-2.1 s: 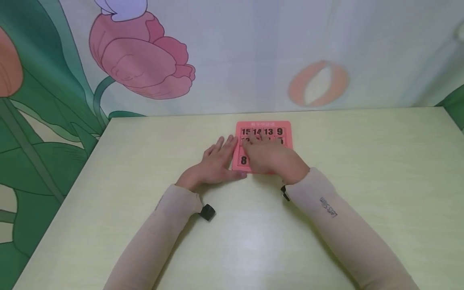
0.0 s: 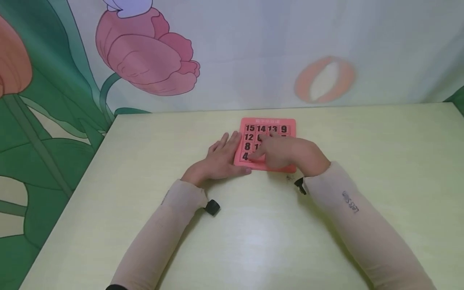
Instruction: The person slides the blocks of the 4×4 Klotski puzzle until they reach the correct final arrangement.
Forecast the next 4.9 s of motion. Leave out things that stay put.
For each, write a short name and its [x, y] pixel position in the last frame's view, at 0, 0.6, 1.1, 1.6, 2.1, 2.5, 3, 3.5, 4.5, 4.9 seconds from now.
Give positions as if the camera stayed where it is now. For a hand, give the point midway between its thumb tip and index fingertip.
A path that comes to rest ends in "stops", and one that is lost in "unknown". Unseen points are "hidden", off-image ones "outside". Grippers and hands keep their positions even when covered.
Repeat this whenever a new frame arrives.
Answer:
number 3 tile: hidden [267, 159] [255, 155] stops
number 2 tile: hidden [283, 161] [281, 161] [267, 159] [268, 155] stops
number 1 tile: [283, 149] [283, 149] [283, 149] [283, 149] [283, 149] [280, 160] [282, 154] stops
right hand: [256, 156] [264, 144] [269, 140] [269, 140] [280, 131] [275, 138] [276, 134] [274, 132] [274, 140] [272, 130]

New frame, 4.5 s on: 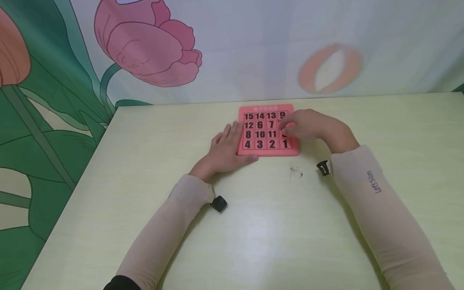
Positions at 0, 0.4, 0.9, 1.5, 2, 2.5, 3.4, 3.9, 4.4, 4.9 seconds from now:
number 9 tile: [283, 114] [283, 116] [283, 124] hidden hidden hidden hidden hidden hidden hidden
number 13 tile: [271, 115] [271, 115] [271, 115] [279, 116] [285, 116] hidden hidden hidden hidden hidden
number 15 tile: [249, 116] [249, 116] [249, 116] [249, 116] [249, 116] [249, 116] [249, 116] [249, 118] [264, 117] [263, 116]
right hand: [277, 131] [275, 121] [277, 127] [266, 127] [274, 127] [256, 128] [263, 123] [252, 123] [260, 123] [257, 132]

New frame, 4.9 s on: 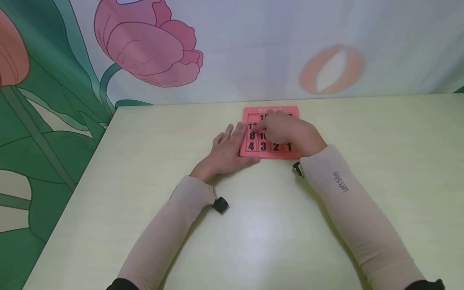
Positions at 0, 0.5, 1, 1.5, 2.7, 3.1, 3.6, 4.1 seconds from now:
number 12 tile: [253, 126] [253, 121] [252, 117] stops
number 8 tile: [252, 136] [252, 136] [252, 136] [252, 136] [252, 131] [253, 131] [253, 125] [253, 125]

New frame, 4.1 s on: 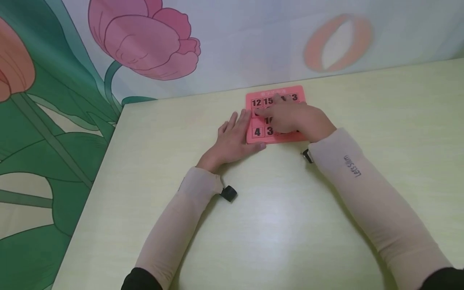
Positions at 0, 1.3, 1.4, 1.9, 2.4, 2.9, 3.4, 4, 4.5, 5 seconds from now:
number 4 tile: [257, 131] [258, 122] stops
number 3 tile: [270, 131] [270, 131] [270, 131] [270, 131] [265, 131] [257, 131] stops
number 2 tile: hidden hidden hidden hidden hidden hidden [282, 130] [270, 131] stops
number 1 tile: [297, 129] [297, 129] [297, 129] [297, 129] [297, 129] [297, 129] [297, 129] [297, 129] [286, 130] [283, 130]
right hand: [262, 121] [263, 128] [263, 127] [263, 126] [261, 124] [259, 121] [273, 116] [278, 112] [286, 111] [293, 102]

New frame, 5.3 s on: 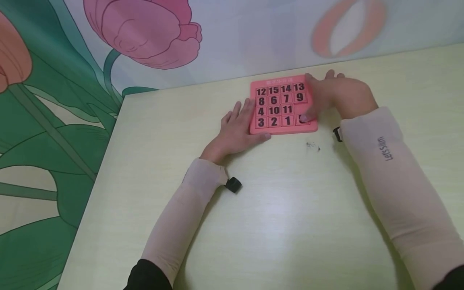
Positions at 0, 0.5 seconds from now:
right hand: [298, 99] [294, 109]

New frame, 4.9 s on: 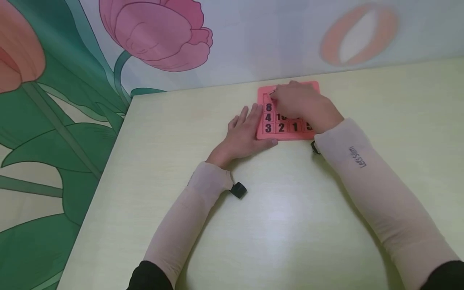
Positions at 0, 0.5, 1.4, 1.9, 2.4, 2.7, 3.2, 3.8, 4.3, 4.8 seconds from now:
number 8 tile: [269, 107] [269, 107] [269, 107] [269, 107] [269, 107] [269, 98] stops
number 4 tile: [268, 117] [268, 117] [268, 117] [268, 117] [268, 117] [268, 117] [269, 117] [268, 107] stops
number 3 tile: [268, 128] [268, 128] [268, 128] [268, 128] [268, 128] [268, 128] [268, 128] [268, 128] [268, 127] [268, 117]
right hand: [271, 106] [264, 105] [270, 105] [276, 103] [272, 115] [272, 111] [273, 123] [273, 121] [273, 133] [274, 128]

